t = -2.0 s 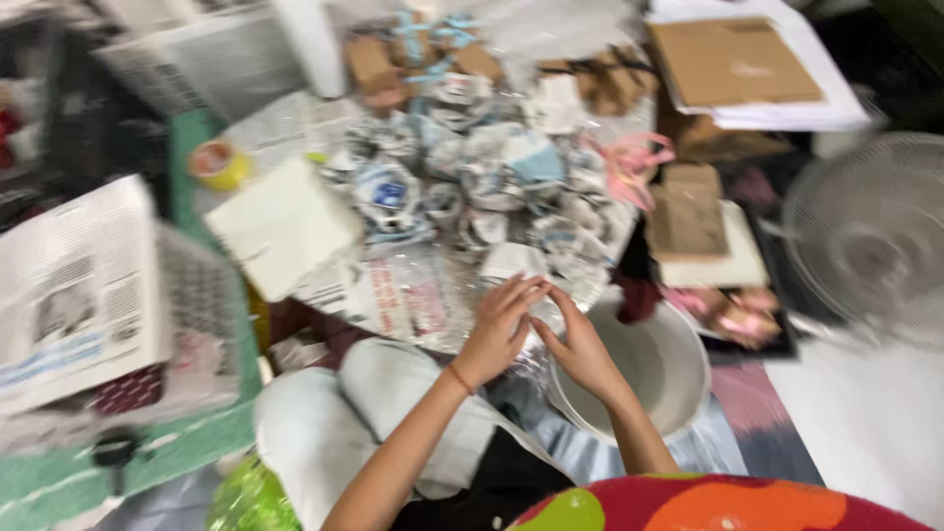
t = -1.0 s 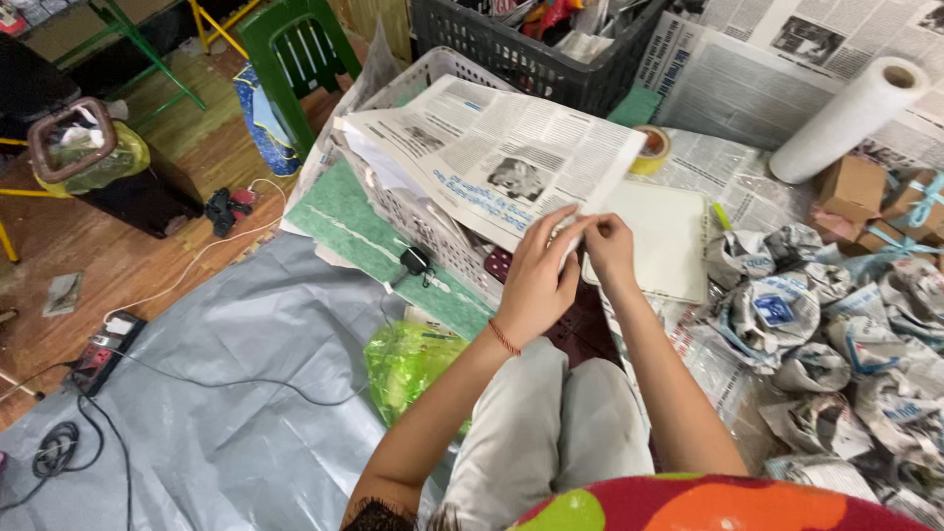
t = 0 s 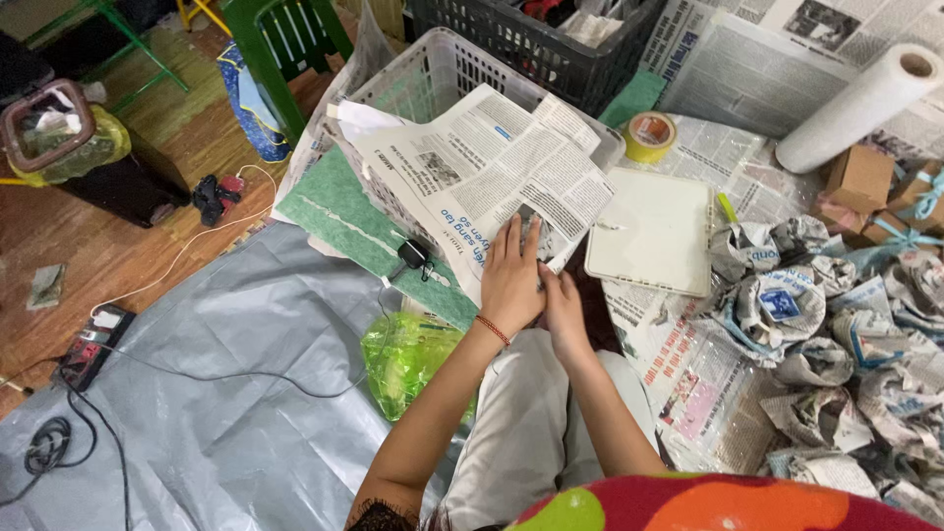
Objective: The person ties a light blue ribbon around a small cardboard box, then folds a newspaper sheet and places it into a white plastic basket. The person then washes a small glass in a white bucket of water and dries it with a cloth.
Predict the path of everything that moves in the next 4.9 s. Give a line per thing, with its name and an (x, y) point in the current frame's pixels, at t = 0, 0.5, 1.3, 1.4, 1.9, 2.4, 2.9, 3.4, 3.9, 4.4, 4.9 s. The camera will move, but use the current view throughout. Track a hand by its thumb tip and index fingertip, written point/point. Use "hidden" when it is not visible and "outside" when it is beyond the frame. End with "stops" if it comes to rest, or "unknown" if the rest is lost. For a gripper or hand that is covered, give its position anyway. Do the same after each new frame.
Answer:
large newspaper sheet: (487, 184) (494, 184) (687, 206) (670, 204) (687, 206) stops
newspaper piece with blue headlines and panel: hidden hidden (570, 155) (570, 155) (570, 155) (570, 155) (555, 165) (566, 163) (640, 168) (699, 228) (784, 326)
left hand: (546, 278)/(532, 220) (573, 289)/(552, 220) (660, 216)/(669, 222) (645, 220)/(651, 223) (658, 229)/(640, 193) (539, 200)/(545, 156) (509, 222)/(504, 185) (540, 150)/(538, 119) (582, 199)/(582, 202) (648, 257)/(627, 215) (693, 297)/(692, 283)
right hand: (547, 272)/(539, 272) (568, 271)/(555, 270) (706, 212)/(691, 219) (683, 208)/(673, 218) (669, 211)/(686, 204) (575, 176)/(589, 157) (577, 162)/(582, 158) (549, 181)/(554, 172) (629, 200)/(665, 176) (701, 252)/(701, 241) (808, 339)/(801, 341)

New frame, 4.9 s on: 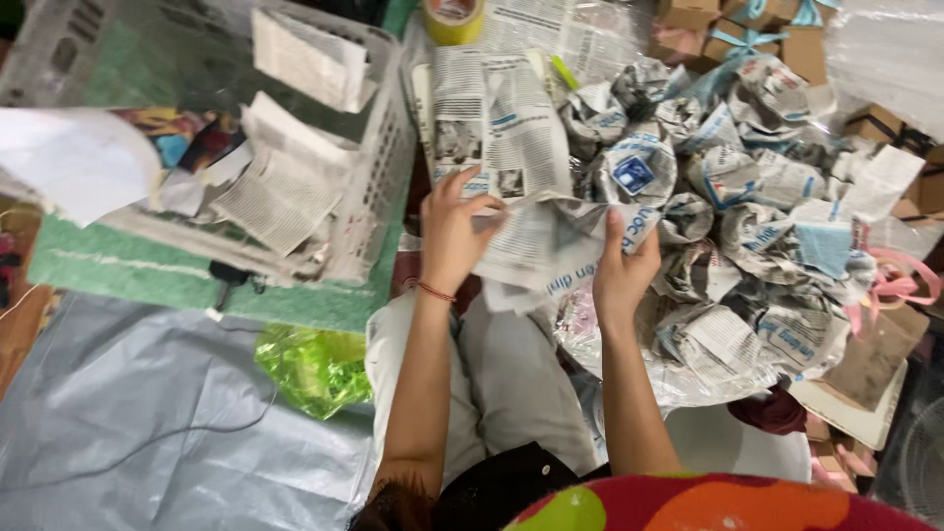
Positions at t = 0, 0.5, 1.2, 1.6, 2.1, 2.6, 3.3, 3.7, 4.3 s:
newspaper piece with blue headlines and panel: (553, 248) (581, 230) (565, 232) (573, 215) (536, 195) (554, 185) (535, 168) (544, 160) (576, 153)
small blue and white ceramic piece: (633, 176) (633, 176) (663, 158) (557, 197) (561, 183) (542, 161) (525, 167) (528, 161) hidden
left hand: (505, 221)/(497, 207) (521, 209)/(507, 191) (513, 193)/(523, 210) (503, 165)/(553, 185) (486, 181)/(519, 184) (484, 194)/(507, 186) (473, 176)/(499, 166) (496, 168)/(521, 162) (518, 188)/(528, 162)
right hand: (616, 217)/(615, 218) (634, 220)/(662, 200) (641, 180)/(643, 181) (552, 228)/(554, 216) (561, 211)/(563, 199) (544, 196)/(547, 183) (535, 202)/(534, 187) (535, 195)/(532, 177) (600, 187)/(648, 160)

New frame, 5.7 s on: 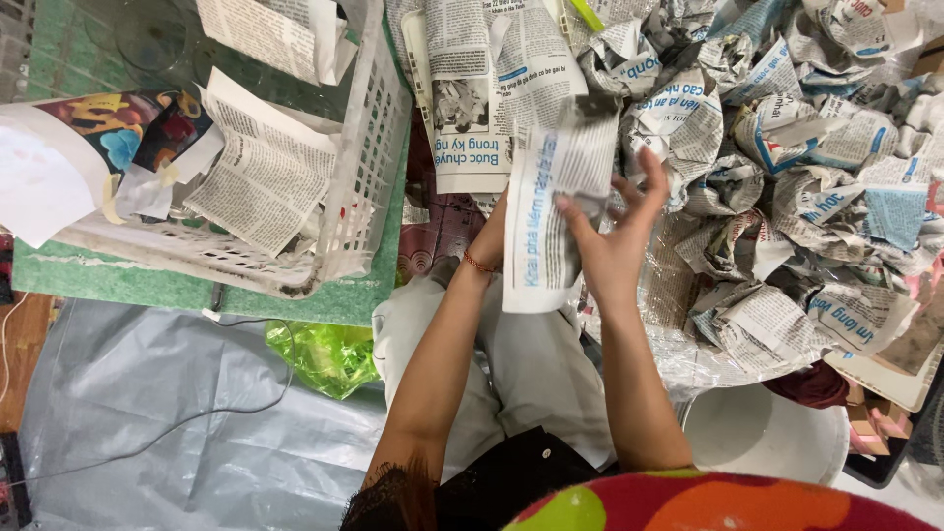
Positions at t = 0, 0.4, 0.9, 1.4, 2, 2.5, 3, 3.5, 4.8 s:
newspaper piece with blue headlines and panel: (558, 207) (575, 218) (574, 214) (572, 234) (576, 232) (587, 219) (577, 223) (594, 199) (676, 128)
left hand: (544, 189)/(559, 176) (556, 210)/(560, 161) (553, 221)/(568, 204) (553, 221)/(563, 197) (548, 212)/(565, 192) (560, 222)/(574, 204) (553, 211)/(569, 203) (572, 223)/(582, 194) (569, 200)/(570, 166)
right hand: (566, 203)/(638, 160) (570, 209)/(576, 191) (588, 212)/(599, 164) (594, 208)/(588, 172) (587, 225)/(599, 176) (597, 207)/(612, 172) (580, 233)/(580, 186) (581, 231)/(629, 177) (645, 162)/(657, 144)

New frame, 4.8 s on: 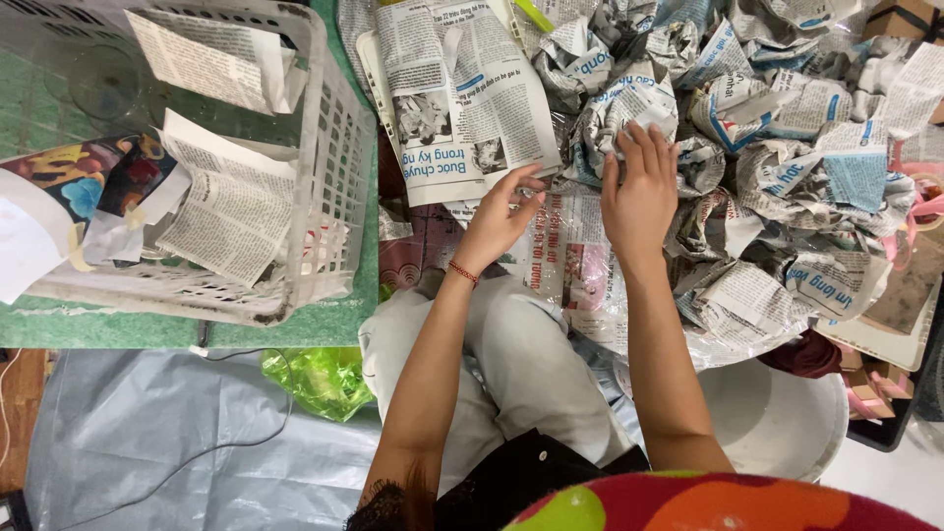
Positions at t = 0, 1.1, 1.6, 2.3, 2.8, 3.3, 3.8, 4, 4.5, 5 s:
newspaper piece with blue headlines and panel: (634, 118) (559, 186) stops
folded newspaper piece: (229, 202) (205, 258) (187, 336) (229, 296) (247, 286) (133, 258) outside (1, 206) outside (28, 202)
white paper with colourful print: (56, 209) (56, 209) (56, 209) (56, 209) (56, 209) outside (51, 197) (27, 223) outside outside
left hand: (544, 197)/(541, 165) (144, 383)/(103, 329) (204, 344)/(165, 294) (145, 425)/(92, 381) (107, 389)/(46, 365) (93, 202)/(31, 189) outside outside (77, 206)/(64, 203) (48, 214)/outside
right hand: (612, 154)/(623, 136) (251, 223)/(228, 183) (253, 312)/(245, 313) (294, 302)/(274, 228) (286, 271)/(271, 236) (198, 224)/(189, 205) outside (52, 206)/outside (122, 251)/(89, 240) (198, 271)/(182, 271)

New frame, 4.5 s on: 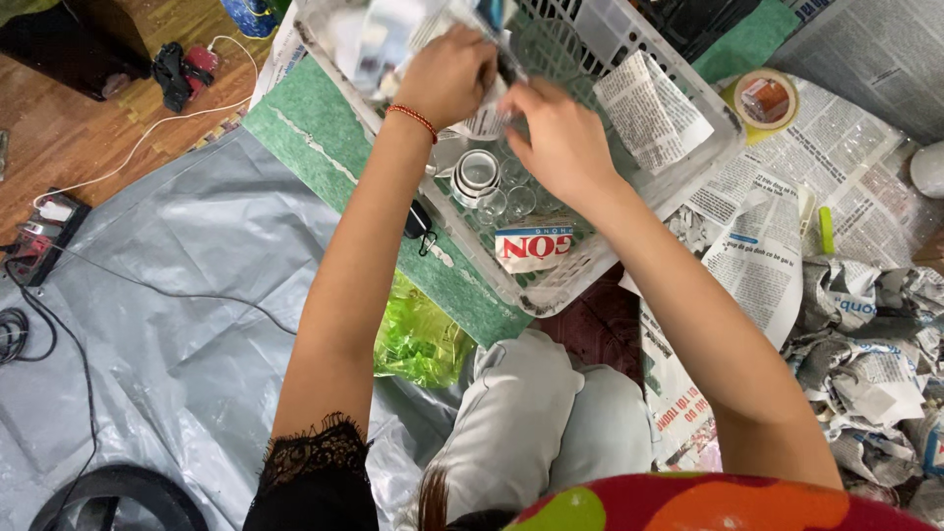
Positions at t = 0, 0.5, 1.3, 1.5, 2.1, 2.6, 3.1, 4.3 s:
folded newspaper piece: (465, 37) (469, 47) (501, 56) (481, 57) (483, 61) (478, 35) (543, 59) hidden
white paper with colourful print: (383, 41) (372, 45) (377, 66) (377, 66) (377, 66) (377, 66) (377, 66) hidden
small clear glass: (519, 201) (519, 201) (519, 201) (519, 201) (518, 197) (517, 194) (710, 311) outside
left hand: (486, 76)/(484, 67) (450, 58)/(442, 21) (494, 85)/(471, 72) (492, 110)/(473, 78) (524, 97)/(478, 84) (522, 75)/(493, 88) (625, 155)/(655, 189) outside
right hand: (512, 133)/(508, 110) (514, 185)/(507, 175) (532, 105)/(534, 94) (498, 155)/(496, 144) (497, 209)/(496, 206) (518, 171)/(521, 166) (724, 223)/(731, 219) outside

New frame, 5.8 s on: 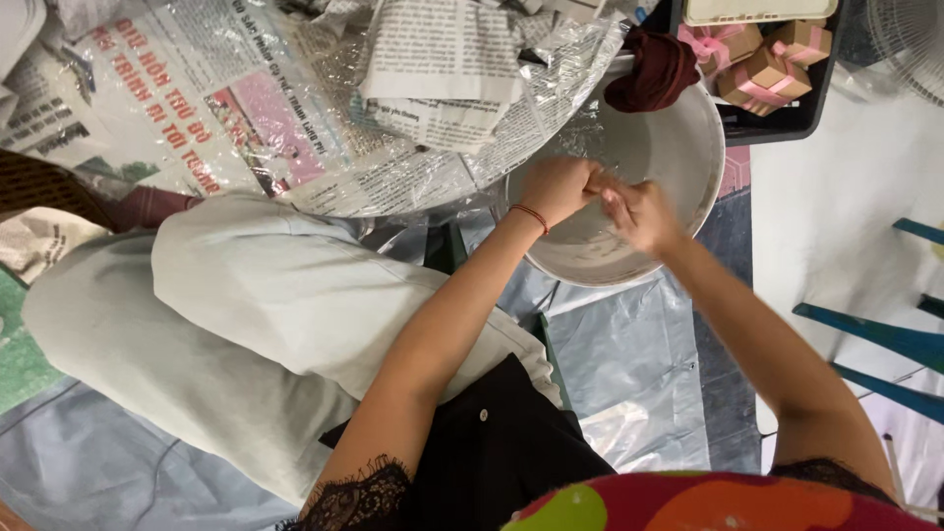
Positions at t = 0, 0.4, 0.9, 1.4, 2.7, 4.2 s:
left hand: (606, 196)/(594, 185) (593, 170)/(596, 165) (595, 163)/(595, 165) (611, 181)/(610, 175) (555, 175)/(562, 164) (587, 191)/(610, 157)
right hand: (601, 193)/(595, 195) (622, 174)/(589, 181) (627, 160)/(601, 176) (613, 178)/(604, 193) (606, 161)/(584, 167) (612, 201)/(611, 178)

